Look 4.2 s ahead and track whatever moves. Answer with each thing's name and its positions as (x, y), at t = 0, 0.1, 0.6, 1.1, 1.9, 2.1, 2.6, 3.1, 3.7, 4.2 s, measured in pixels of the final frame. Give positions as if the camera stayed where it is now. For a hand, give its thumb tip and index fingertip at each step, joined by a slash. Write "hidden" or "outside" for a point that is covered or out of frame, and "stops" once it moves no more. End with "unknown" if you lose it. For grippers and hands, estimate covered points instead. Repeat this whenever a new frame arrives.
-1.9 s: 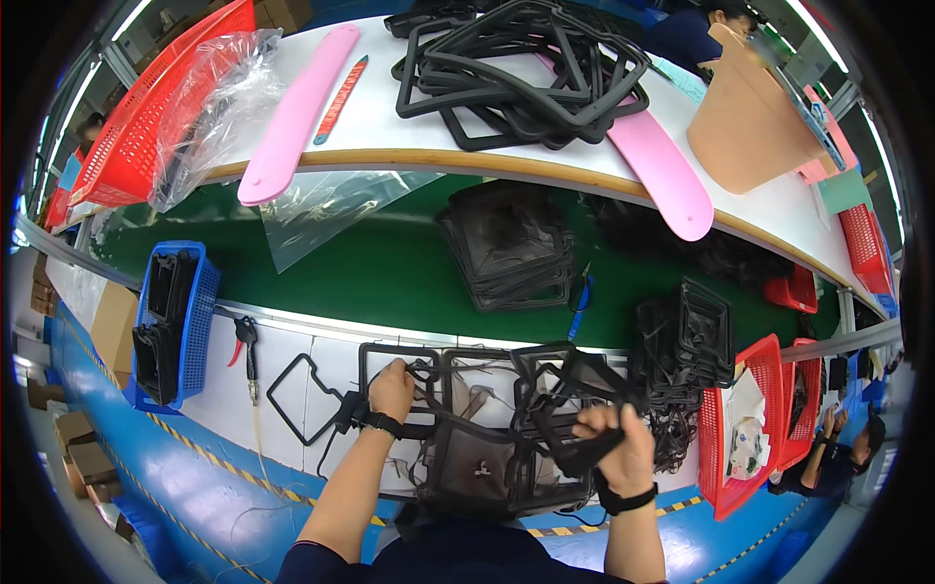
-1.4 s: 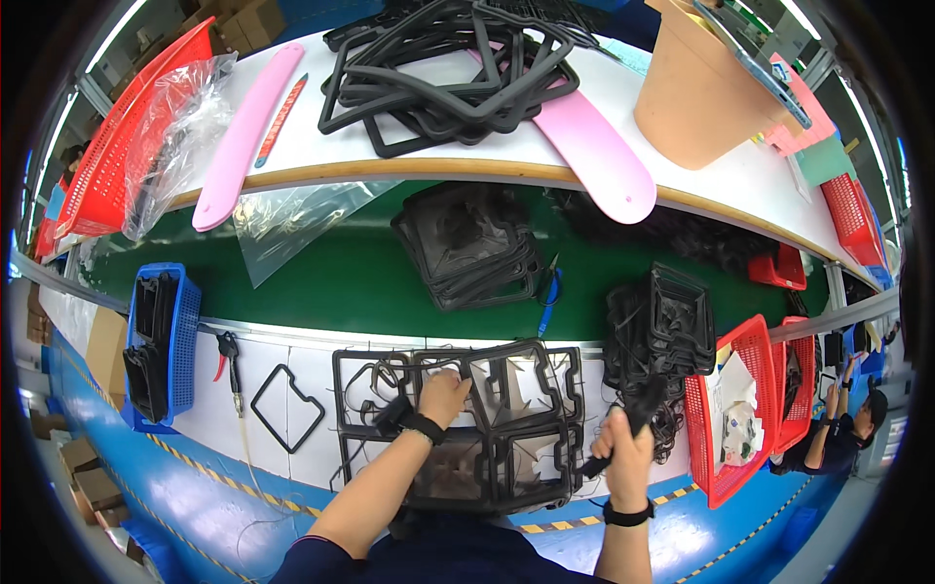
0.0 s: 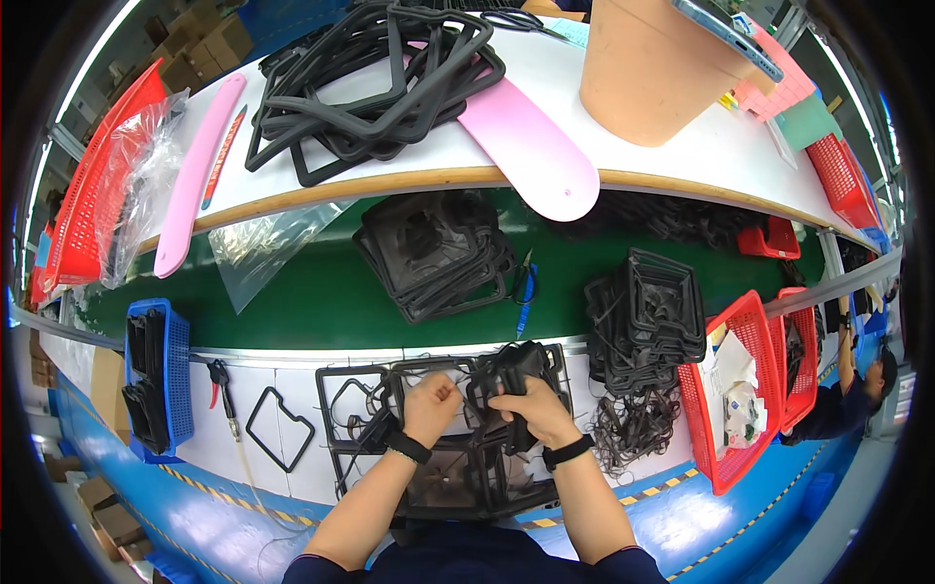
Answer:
stack of black mesh frames: (514, 391) (551, 400) (673, 512) (473, 475) (448, 476) (539, 498) (606, 532) (556, 469) (512, 461) (517, 458)
black mesh frame sheet with edge trim: (460, 431) (464, 430) (452, 431) (435, 446) (434, 445) (442, 441) (452, 447) (459, 456) (457, 448) (461, 441)
left hand: (458, 395)/(452, 397) (446, 389)/(441, 388) (427, 391)/(405, 384) (402, 477)/(401, 476) (397, 455)/(395, 457) (372, 417)/(367, 420) (442, 469)/(426, 470) (481, 471)/(480, 468) (482, 463)/(480, 467) (479, 454)/(475, 457)
right hand: (491, 403)/(500, 396) (536, 420)/(533, 404) (702, 496)/(690, 468) (432, 483)/(434, 484) (431, 480)/(435, 476) (578, 505)/(565, 490) (629, 518)/(623, 506) (518, 475)/(522, 470) (487, 471)/(489, 460) (490, 466)/(491, 452)

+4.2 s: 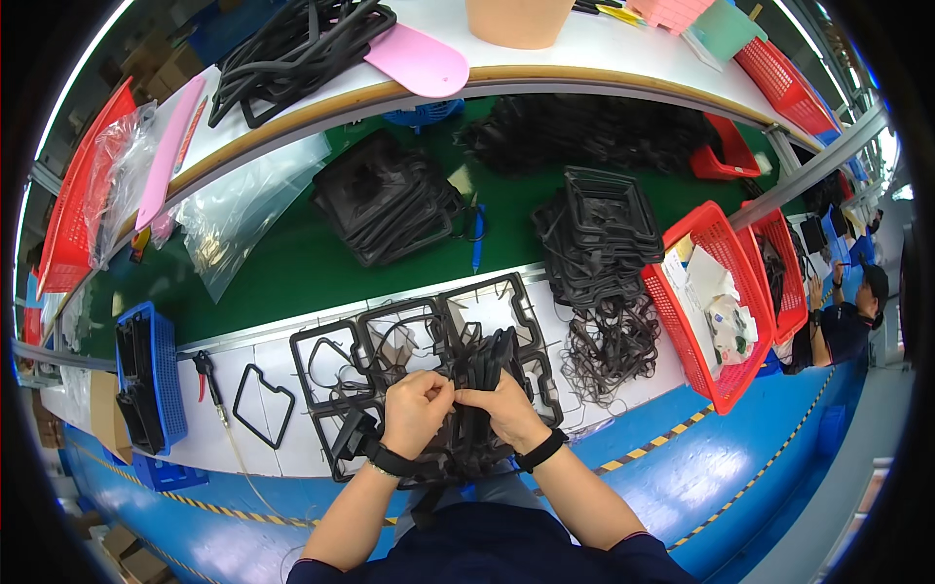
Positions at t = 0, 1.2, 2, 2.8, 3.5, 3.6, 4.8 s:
stack of black mesh frames: (485, 383) (496, 377) (643, 434) (461, 405) (453, 402) (453, 402) (564, 436)
left hand: (448, 385)/(444, 390) (452, 380)/(445, 382) (390, 393)/(376, 392) (430, 423)/(426, 415) (422, 420)/(423, 425) (422, 421)/(422, 427) (461, 404)/(461, 421)
right hand: (459, 393)/(458, 380) (473, 389)/(468, 376) (687, 435)/(672, 410) (456, 413)/(455, 408) (428, 426)/(432, 405) (428, 426)/(431, 405) (592, 438)/(593, 420)

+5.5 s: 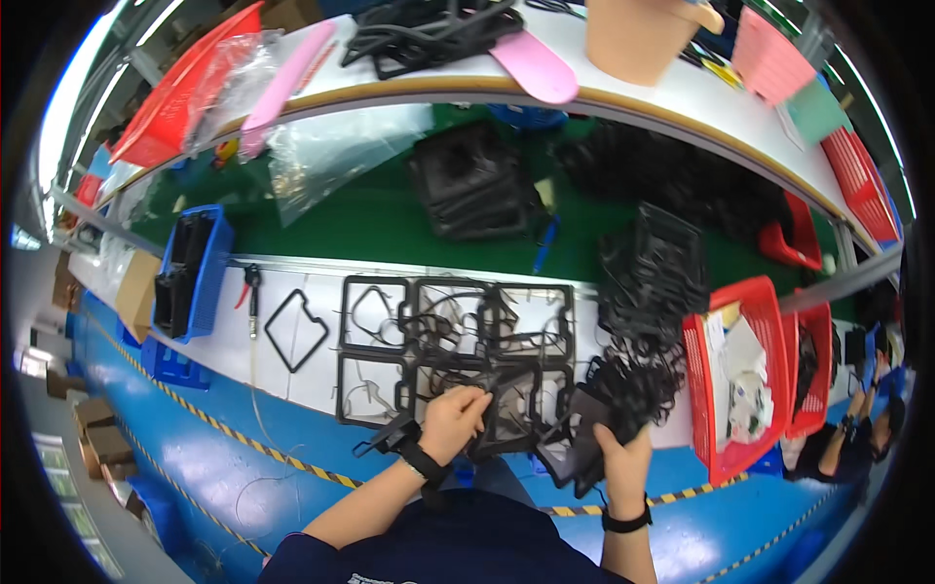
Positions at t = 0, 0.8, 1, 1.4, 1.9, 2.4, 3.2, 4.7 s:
stack of black mesh frames: (602, 426) (531, 400) (582, 420) (789, 488) (516, 381) (409, 349) (372, 250) (374, 236)
black mesh frame sheet with edge trim: (460, 358) (468, 361) (463, 358) (463, 355) (449, 348) (449, 348) (449, 348) (701, 411)
left hand: (487, 400)/(487, 402) (506, 417)/(501, 422) (477, 393)/(472, 395) (461, 385)/(458, 376) (550, 461)/(512, 390) (355, 330)/(363, 313) (339, 236)/(341, 235) (355, 432)/(355, 428)
right hand: (597, 431)/(618, 409) (512, 421)/(515, 401) (594, 439)/(597, 398) (806, 508)/(814, 459) (491, 434)/(501, 406) (443, 414)/(486, 347) (401, 255)/(425, 249) (754, 408)/(760, 398)

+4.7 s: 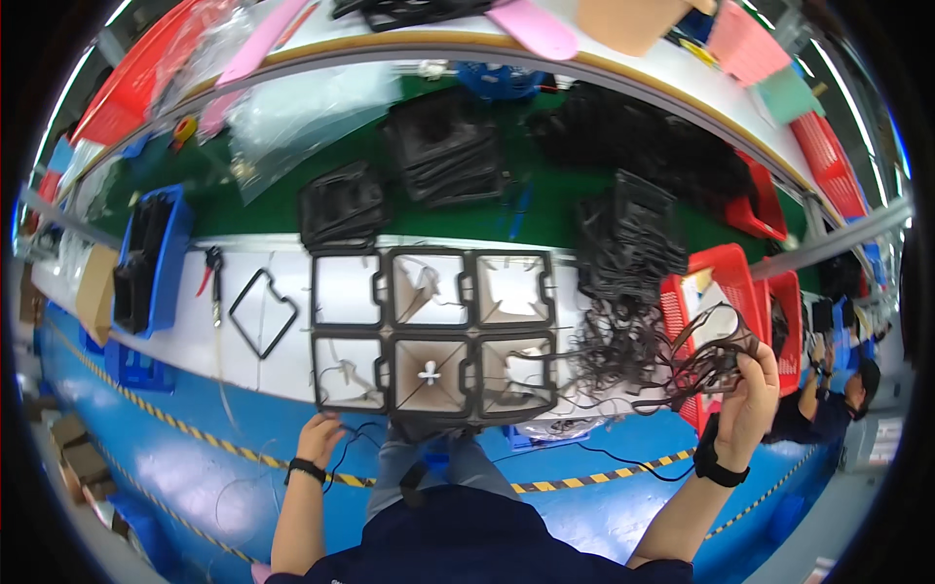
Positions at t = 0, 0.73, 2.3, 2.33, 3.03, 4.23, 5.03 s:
black mesh frame sheet with edge trim: (431, 336) (441, 336) (447, 344) (446, 345) (446, 346) (456, 353) (466, 366)
stack of black mesh frames: hidden hidden (337, 326) (337, 326) (352, 333) (424, 312) (591, 330)
left hand: (333, 418)/(332, 414) (320, 433)/(331, 433) (330, 394)/(321, 395) (331, 396)/(323, 397) (317, 315)/(314, 322) (380, 321)/(382, 326) (430, 330)/(421, 337)
right hand: (747, 357)/(752, 347) (324, 353)/(332, 359) (328, 303)/(329, 312) (318, 303)/(321, 313) (366, 290)/(367, 304) (385, 313)/(389, 316) (571, 311)/(568, 328)

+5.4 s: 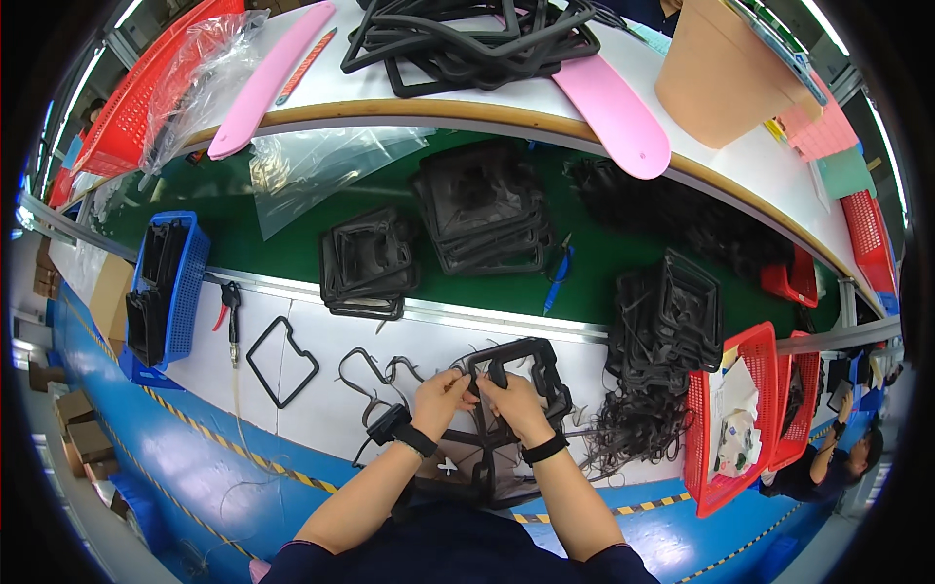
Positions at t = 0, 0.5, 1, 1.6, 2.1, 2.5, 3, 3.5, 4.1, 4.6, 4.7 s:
black mesh frame sheet with edge trim: (475, 416) (469, 413) (463, 405) (449, 408) (442, 412) (443, 410) (456, 428) (459, 426) (466, 404) (441, 401) (439, 400)
stack of black mesh frames: (511, 383) (546, 383) (683, 504) (503, 471) (451, 430) (451, 434) (652, 511) (580, 481) (542, 412) (516, 405) (518, 406)
left hand: (467, 378)/(470, 384) (458, 357)/(457, 366) (441, 322)/(442, 330) (405, 432)/(397, 426) (403, 431)/(404, 436) (399, 420)/(398, 425) (375, 396)/(377, 401) (421, 437)/(412, 417) (460, 347)/(457, 344) (449, 422)/(442, 418) (453, 424)/(446, 420)
right hand: (481, 380)/(481, 389) (528, 397)/(529, 394) (742, 506)/(733, 503) (470, 476)/(484, 456) (410, 433)/(413, 430) (416, 434)/(415, 425) (696, 505)/(694, 491) (622, 472)/(618, 467) (507, 427)/(522, 421) (468, 407)/(482, 403) (468, 406)/(483, 402)

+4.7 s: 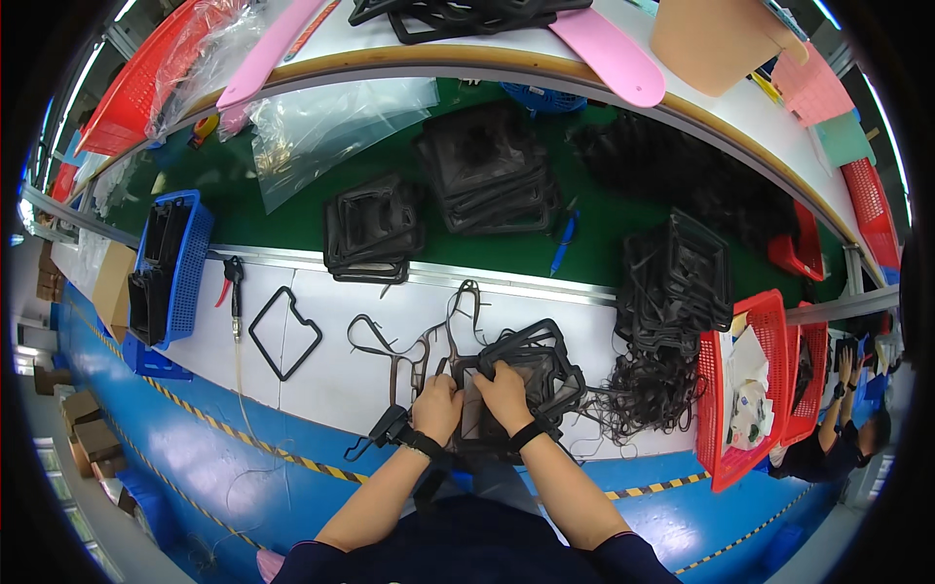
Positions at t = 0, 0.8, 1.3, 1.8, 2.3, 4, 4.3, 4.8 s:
black mesh frame sheet with edge trim: (446, 368) (463, 370) (469, 378) (468, 374) (484, 364) (467, 347) stops
stack of black mesh frames: (526, 372) (559, 376) (530, 372) (525, 366) (622, 402) (483, 395) (483, 396) (499, 396)
left hand: (460, 392)/(452, 388) (478, 391)/(477, 393) (491, 343)/(489, 344) (482, 349)/(478, 352) (455, 312)/(455, 319) (452, 398)/(452, 403) (453, 398)/(447, 407) (433, 394)/(426, 402)
right hand: (476, 373)/(490, 370) (536, 385)/(541, 380) (505, 356)/(506, 350) (492, 357)/(488, 353) (659, 405)/(645, 377) (464, 397)/(465, 384) (458, 403)/(461, 384) (491, 398)/(486, 382)

